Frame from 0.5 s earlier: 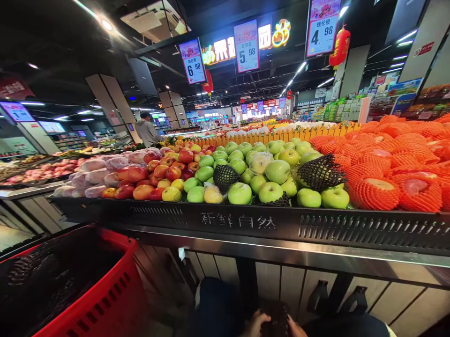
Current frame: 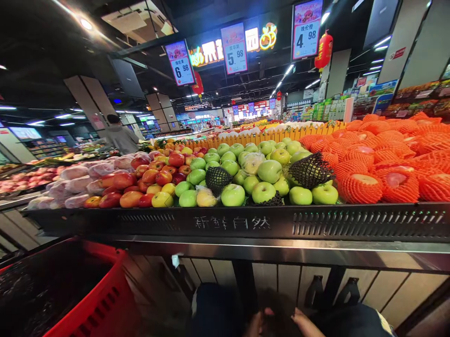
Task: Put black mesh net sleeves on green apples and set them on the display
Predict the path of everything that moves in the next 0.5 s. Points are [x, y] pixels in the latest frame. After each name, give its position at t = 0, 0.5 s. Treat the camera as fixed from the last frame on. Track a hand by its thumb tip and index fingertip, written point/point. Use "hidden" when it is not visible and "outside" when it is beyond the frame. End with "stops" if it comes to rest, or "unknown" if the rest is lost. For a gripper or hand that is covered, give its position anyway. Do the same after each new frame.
black mesh net sleeve: [280, 318] [343, 199]
right hand: [288, 299]/[276, 304] [334, 209]/[327, 196]

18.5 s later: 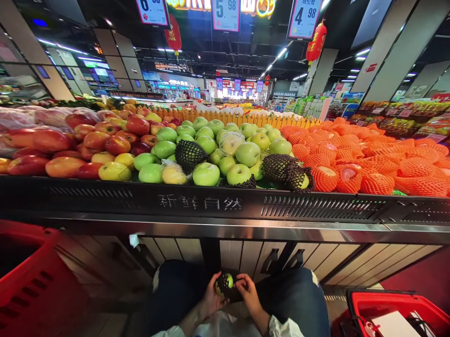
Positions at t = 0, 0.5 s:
right hand: [236, 283]/[237, 279] [236, 292]/[238, 288]

